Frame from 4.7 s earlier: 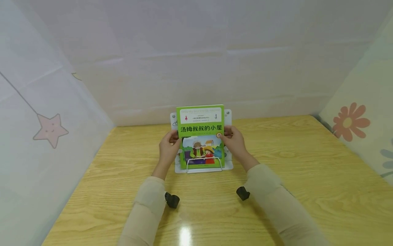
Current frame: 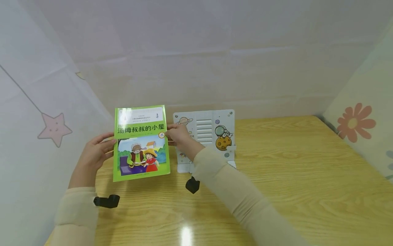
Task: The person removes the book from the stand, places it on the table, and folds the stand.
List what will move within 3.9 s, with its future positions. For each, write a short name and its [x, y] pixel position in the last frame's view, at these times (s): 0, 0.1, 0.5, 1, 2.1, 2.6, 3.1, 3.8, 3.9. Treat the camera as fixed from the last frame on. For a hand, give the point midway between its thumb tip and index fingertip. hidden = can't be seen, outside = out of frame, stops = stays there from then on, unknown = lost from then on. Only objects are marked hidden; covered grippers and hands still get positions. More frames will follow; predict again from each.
green picture book: [141, 143] [140, 145] [138, 153] [139, 158] [143, 164] stops
left hand: [119, 137] [118, 139] [117, 147] [122, 154] [128, 158] [127, 159] [124, 157] [135, 140] [137, 139]
right hand: [167, 131] [166, 133] [163, 143] [163, 151] [169, 159] [167, 160] [162, 156] [174, 147] [181, 145]

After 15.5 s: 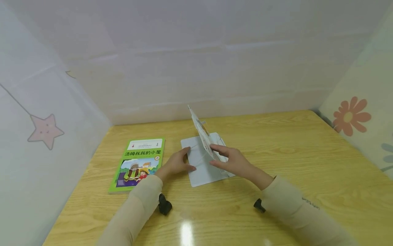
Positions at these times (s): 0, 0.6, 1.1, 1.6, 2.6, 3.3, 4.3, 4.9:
white folding book stand: [206, 150] [208, 151] [212, 150] [213, 151] [215, 150] [212, 150] [205, 150] [201, 153]
right hand: [214, 155] [219, 153] [225, 151] [229, 151] [232, 150] [226, 152] [215, 157] [207, 163]

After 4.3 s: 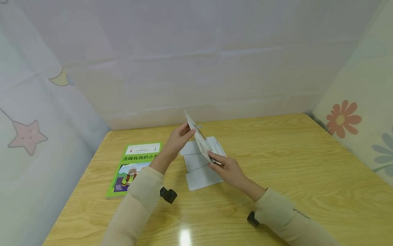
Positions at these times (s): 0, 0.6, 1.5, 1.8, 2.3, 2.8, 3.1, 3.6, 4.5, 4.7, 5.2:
white folding book stand: [203, 153] [198, 155] [196, 158] [195, 160] stops
left hand: [197, 126] [186, 134] [174, 148] [172, 153] [172, 158] [172, 162] [172, 164] stops
right hand: [212, 159] [204, 166] [196, 174] [195, 178] [193, 181] [194, 184] [194, 184] [195, 184] [229, 168] [227, 170] [224, 173]

